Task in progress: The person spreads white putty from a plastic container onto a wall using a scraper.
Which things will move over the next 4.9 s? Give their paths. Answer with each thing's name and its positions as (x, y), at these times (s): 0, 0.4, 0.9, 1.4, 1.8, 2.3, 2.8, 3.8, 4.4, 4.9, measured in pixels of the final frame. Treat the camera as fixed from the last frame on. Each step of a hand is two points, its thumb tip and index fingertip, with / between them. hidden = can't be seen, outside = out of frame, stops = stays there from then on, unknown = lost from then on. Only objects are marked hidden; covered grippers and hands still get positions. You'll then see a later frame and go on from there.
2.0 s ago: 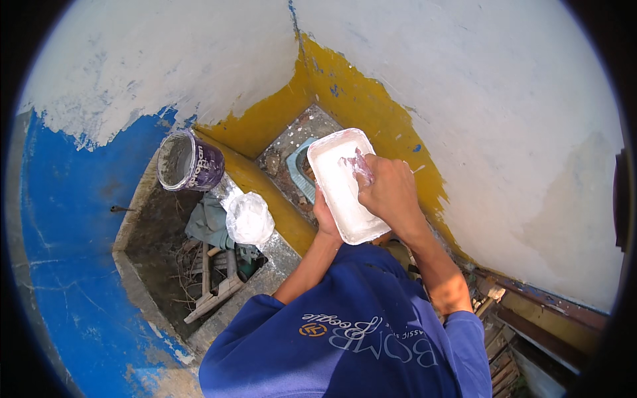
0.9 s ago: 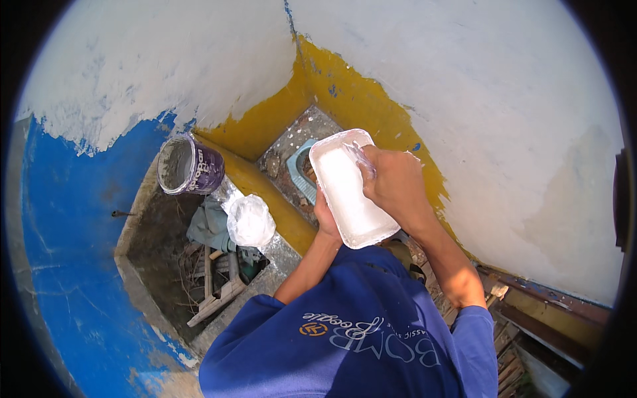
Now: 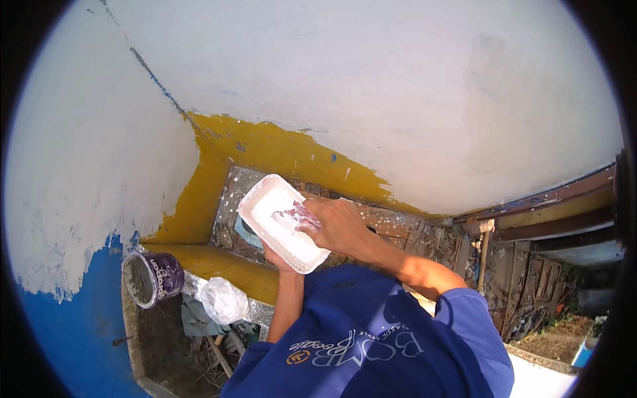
rectangular plastic putty container: (283, 223) (324, 195) (377, 171) (373, 169) (366, 164) (352, 170) (335, 173) (333, 173) (334, 175) (342, 176)
red putty-covered scraper: (298, 216) (376, 192) (424, 168) (481, 108) (555, 51) (508, 29) (487, 29) (498, 55) (542, 68) (570, 88)
left hand: (259, 233)/(276, 207) (299, 194)/(323, 176) (350, 171)/(368, 154) (346, 165)/(368, 150) (338, 153)/(363, 142) (323, 162)/(348, 150) (308, 165)/(331, 152) (306, 164)/(330, 153) (308, 167)/(332, 154) (313, 168)/(337, 156)
right hand: (305, 227)/(311, 213) (381, 194)/(382, 190) (434, 167)/(430, 163) (498, 113)/(492, 101) (549, 64)/(553, 53) (512, 46)/(512, 23) (488, 48)/(490, 22) (507, 76)/(506, 51) (521, 82)/(533, 61) (559, 100)/(567, 83)

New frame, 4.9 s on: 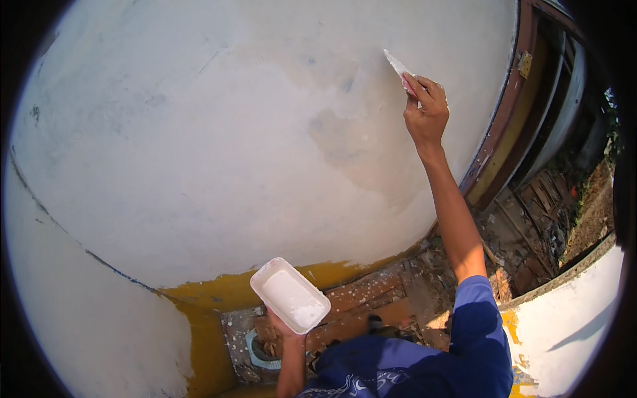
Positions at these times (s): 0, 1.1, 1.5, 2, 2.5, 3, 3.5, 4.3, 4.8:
red putty-covered scraper: (407, 78) (406, 65) (441, 90) (380, 118) (423, 102) (405, 118) (378, 116) (349, 131) (356, 125)
right hand: (408, 99)/(400, 78) (404, 85)/(399, 66) (432, 99)/(432, 89) (373, 132)/(375, 112) (416, 114)/(417, 98) (403, 129)/(404, 117) (382, 126)/(381, 113) (354, 151)/(347, 127) (366, 141)/(360, 120)

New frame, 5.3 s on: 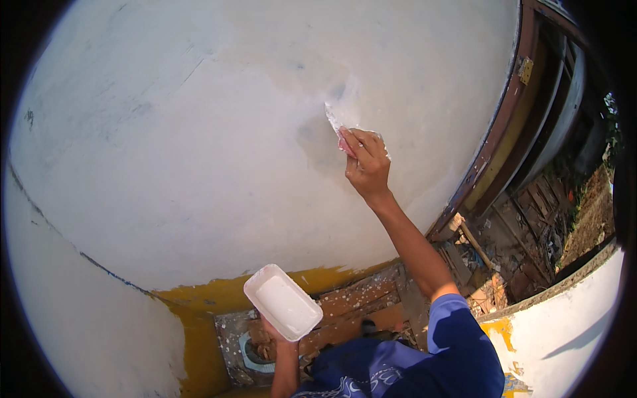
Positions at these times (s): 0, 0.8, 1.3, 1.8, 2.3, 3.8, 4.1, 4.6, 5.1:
rectangular plastic putty container: (283, 302) (275, 306) (274, 309) (271, 312) (272, 311) (280, 326) (276, 323) (288, 326) (273, 333)
red putty-covered scraper: (344, 132) (377, 13) (329, 77) (366, 56) (307, 93) (292, 263) (307, 309) (294, 255) (308, 312)
left hand: (260, 307)/(272, 288) (253, 314)/(264, 294) (251, 316)/(264, 296) (249, 319)/(260, 299) (250, 318)/(262, 298) (261, 342)/(265, 317) (261, 339)/(265, 314) (269, 343)/(272, 319) (260, 353)/(258, 326)
right hand: (363, 142)/(354, 122) (365, 28)/(355, 12) (325, 110)/(307, 83) (361, 76)/(350, 51) (318, 103)/(311, 91) (298, 258)/(294, 252) (308, 296)/(301, 290) (303, 256)/(300, 251) (326, 314)/(312, 315)

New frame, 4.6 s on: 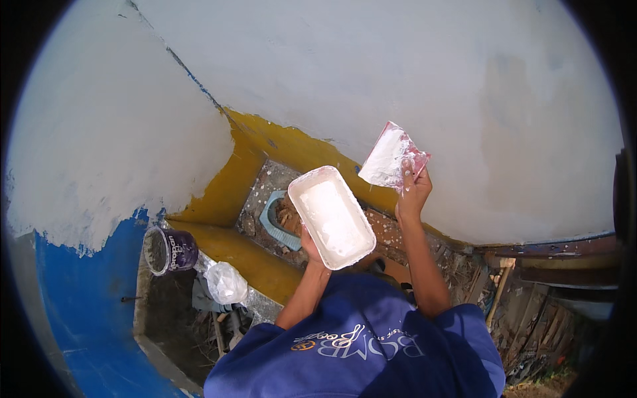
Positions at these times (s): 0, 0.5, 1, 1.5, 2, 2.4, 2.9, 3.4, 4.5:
rectangular plastic putty container: (331, 217) (314, 215) (317, 217) (314, 210) (318, 211) (316, 211) (319, 215) (329, 211) (342, 203)
red putty-covered scraper: (392, 159) (362, 222) (355, 187) (355, 209) (370, 162) (372, 196) (363, 185) (393, 172) (359, 172)
left hand: (302, 219)/(323, 199) (286, 224)/(305, 197) (286, 228)/(303, 203) (285, 219)/(304, 195) (287, 217)/(307, 195) (285, 217)/(306, 193) (290, 220)/(310, 198) (295, 223)/(318, 195) (313, 213)/(338, 187)
right hand: (400, 167)/(400, 160) (375, 236)/(365, 228) (365, 201)/(359, 189) (368, 223)/(366, 205) (381, 181)/(375, 167) (383, 185)/(377, 177) (369, 177)/(367, 171) (409, 170)/(412, 154) (364, 181)/(365, 160)

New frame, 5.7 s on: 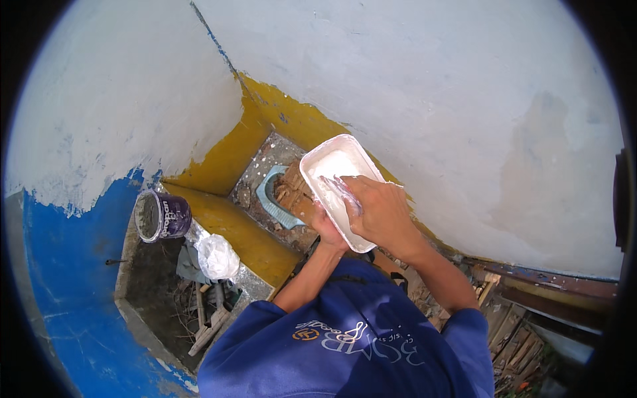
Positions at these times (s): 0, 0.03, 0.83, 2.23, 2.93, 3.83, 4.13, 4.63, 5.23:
rectangular plastic putty container: (346, 192) (346, 193) (335, 194) (328, 190) (324, 188) (326, 188) (328, 188) (325, 188) (322, 187)
red putty-covered scraper: (342, 192) (344, 191) (336, 187) (326, 180) (337, 174) (318, 183) (344, 167) (325, 173) (328, 169)
left hand: (313, 198)/(337, 174) (313, 198)/(337, 175) (307, 199)/(326, 173) (297, 194)/(320, 171) (294, 192)/(317, 169) (296, 191)/(318, 168) (298, 191)/(323, 170) (295, 190)/(317, 166) (292, 190)/(312, 167)
right hand: (350, 201)/(345, 183) (352, 198)/(347, 181) (345, 201)/(344, 190) (334, 192)/(339, 187) (340, 187)/(345, 181) (330, 192)/(334, 183) (349, 178)/(347, 167) (331, 186)/(337, 181) (332, 183)/(337, 177)

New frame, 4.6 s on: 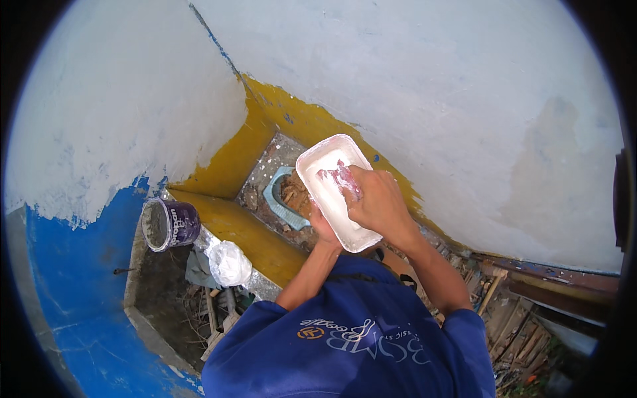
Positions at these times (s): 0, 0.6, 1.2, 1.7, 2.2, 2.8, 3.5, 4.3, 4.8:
rectangular plastic putty container: (340, 192) (337, 191) (336, 193) (347, 196) (373, 193) (407, 195) (427, 202) (418, 201) (417, 199)
red putty-covered scraper: (342, 178) (345, 174) (336, 180) (360, 191) (387, 185) (422, 196) (454, 198) (444, 192) (440, 186)
left hand: (310, 195)/(331, 170) (307, 195)/(326, 171) (304, 196)/(324, 172) (316, 196)/(340, 179) (345, 187)/(371, 175) (384, 184)/(410, 177) (402, 189)/(427, 184) (393, 191)/(420, 181) (390, 189)/(418, 178)
right hand: (349, 191)/(354, 186) (350, 189)/(354, 182) (345, 192)/(350, 186) (362, 203)/(359, 189) (387, 205)/(392, 197) (428, 211)/(430, 203) (453, 212)/(458, 207) (442, 208)/(447, 204) (439, 202)/(443, 198)

